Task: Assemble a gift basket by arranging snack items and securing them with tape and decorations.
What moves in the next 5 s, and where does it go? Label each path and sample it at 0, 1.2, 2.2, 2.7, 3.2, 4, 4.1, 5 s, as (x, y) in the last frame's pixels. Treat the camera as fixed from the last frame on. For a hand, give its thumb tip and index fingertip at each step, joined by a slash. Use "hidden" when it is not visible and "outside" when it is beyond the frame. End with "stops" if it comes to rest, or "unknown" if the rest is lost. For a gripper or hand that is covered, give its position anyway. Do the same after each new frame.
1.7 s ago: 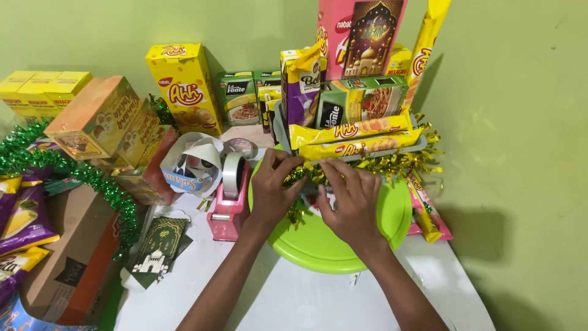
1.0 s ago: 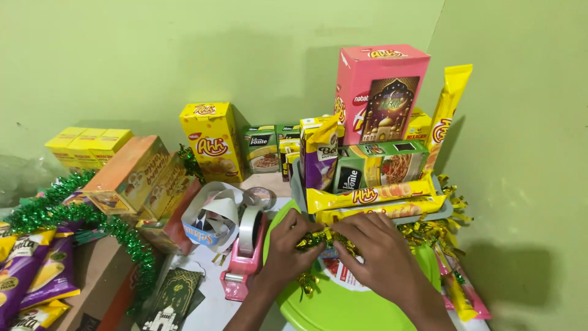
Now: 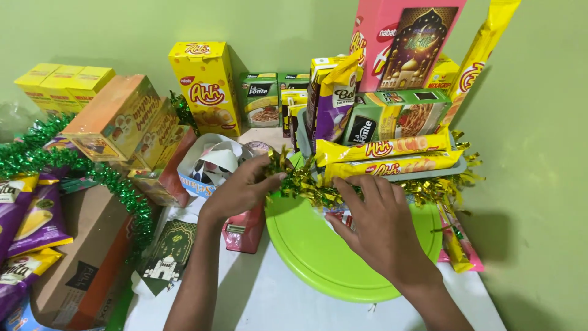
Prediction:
grey basket filled with snacks: (380, 154) (372, 154) (378, 154) (376, 152) (354, 156) (336, 164) (337, 168) (354, 179)
gold tinsel garland: (386, 191) (374, 193) (371, 194) (385, 186) (380, 186) (346, 212) (346, 213) (390, 221)
left hand: (286, 175)/(279, 177) (288, 174)/(295, 159) (289, 164)/(282, 171) (281, 166)/(284, 161) (279, 173)/(279, 171) (271, 182)/(269, 178) (274, 185)/(274, 182) (310, 204)/(308, 201)
right hand: (327, 213)/(337, 180) (426, 179)/(439, 202) (372, 217)/(374, 198) (324, 215)/(329, 183) (335, 224)/(344, 196) (348, 236)/(366, 205) (353, 236)/(369, 205) (404, 243)/(410, 210)

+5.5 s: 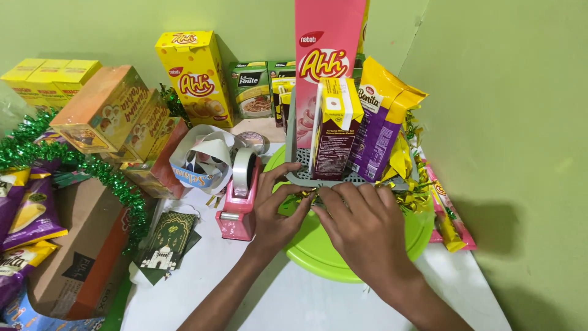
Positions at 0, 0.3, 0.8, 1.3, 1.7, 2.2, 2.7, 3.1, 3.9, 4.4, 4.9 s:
piece of clear tape: hidden hidden hidden hidden hidden hidden hidden (230, 214) (233, 224) (233, 225) (223, 257)
left hand: (310, 191)/(307, 188) (308, 191)/(307, 189) (210, 189)/(211, 189) (230, 200)/(231, 215) (231, 197)/(228, 211) (225, 201)/(225, 216) (228, 203)/(223, 223) (225, 215)/(226, 231) (235, 224)/(228, 238) (237, 229)/(226, 239) (226, 260)/(213, 268)
right hand: (315, 203)/(323, 189) (319, 187)/(323, 182) (323, 183)/(327, 189) (318, 184)/(326, 193) (321, 182)/(327, 193) (320, 182)/(327, 193) (319, 185)/(328, 195) (319, 185)/(327, 190) (321, 184)/(328, 193) (320, 184)/(327, 192) (318, 189)/(327, 195)

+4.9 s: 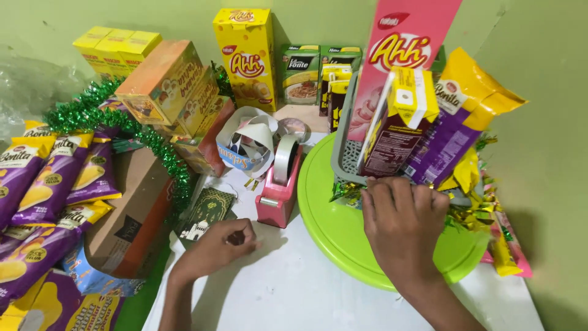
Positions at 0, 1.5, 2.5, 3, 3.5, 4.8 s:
grey basket filled with snacks: (400, 164) (397, 160) (390, 164) (383, 175) stops
gold tinsel garland: (469, 213) (467, 209) (482, 184) (483, 177) stops
piece of clear tape: (256, 240) (311, 209) (357, 211) (375, 222) (366, 220) (367, 221)
left hand: (259, 244)/(246, 250) (315, 217)/(316, 213) (350, 214)/(352, 208) (367, 226)/(368, 222) (357, 219)/(351, 217) (362, 224)/(356, 203)
right hand: (364, 187)/(374, 195) (353, 180)/(375, 189) (385, 212)/(401, 204) (382, 214)/(426, 206) (378, 212)/(428, 208) (377, 213)/(426, 207)

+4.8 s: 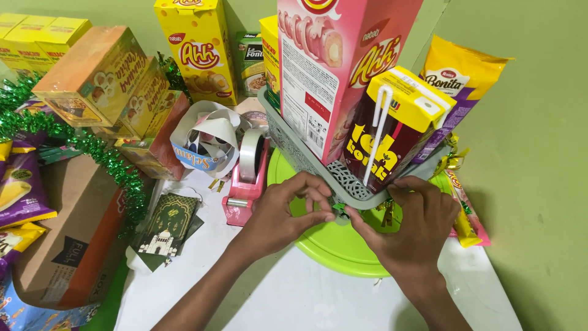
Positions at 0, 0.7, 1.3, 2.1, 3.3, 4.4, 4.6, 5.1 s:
gold tinsel garland: (448, 162) (449, 163) (452, 157) (448, 159) (396, 204) (399, 191) (388, 191) hidden
left hand: (336, 218)/(328, 197) (335, 207)/(332, 204) (338, 203)/(334, 201) (335, 192)/(312, 184) (379, 188)/(381, 194) (380, 174)/(387, 184) stops
right hand: (349, 204)/(396, 194) (349, 204)/(394, 194) (365, 215)/(397, 195) (367, 214)/(397, 193) (427, 196)/(431, 177) (396, 187)/(404, 173) (397, 183)/(406, 174) (401, 182)/(405, 176)

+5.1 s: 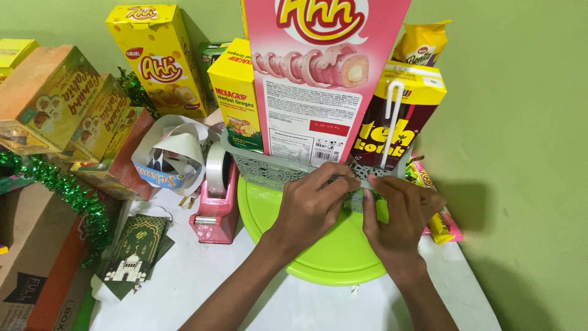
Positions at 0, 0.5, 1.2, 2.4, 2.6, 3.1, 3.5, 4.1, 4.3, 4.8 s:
left hand: (347, 182)/(354, 191) (345, 178)/(353, 189) (357, 185)/(356, 186) (344, 178)/(354, 183) (343, 177)/(354, 185) (344, 177)/(352, 189) (344, 179)/(356, 186) (336, 179)/(356, 185) (339, 181)/(356, 185) (356, 193)/(354, 194)

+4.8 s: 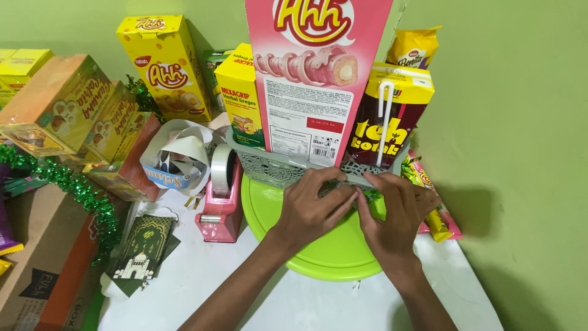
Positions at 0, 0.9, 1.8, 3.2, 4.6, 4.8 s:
left hand: (353, 191)/(352, 191) (362, 186)/(361, 186) (341, 188)/(342, 188) (338, 181)/(345, 169) (341, 189)/(346, 170) (345, 190)/(346, 170)

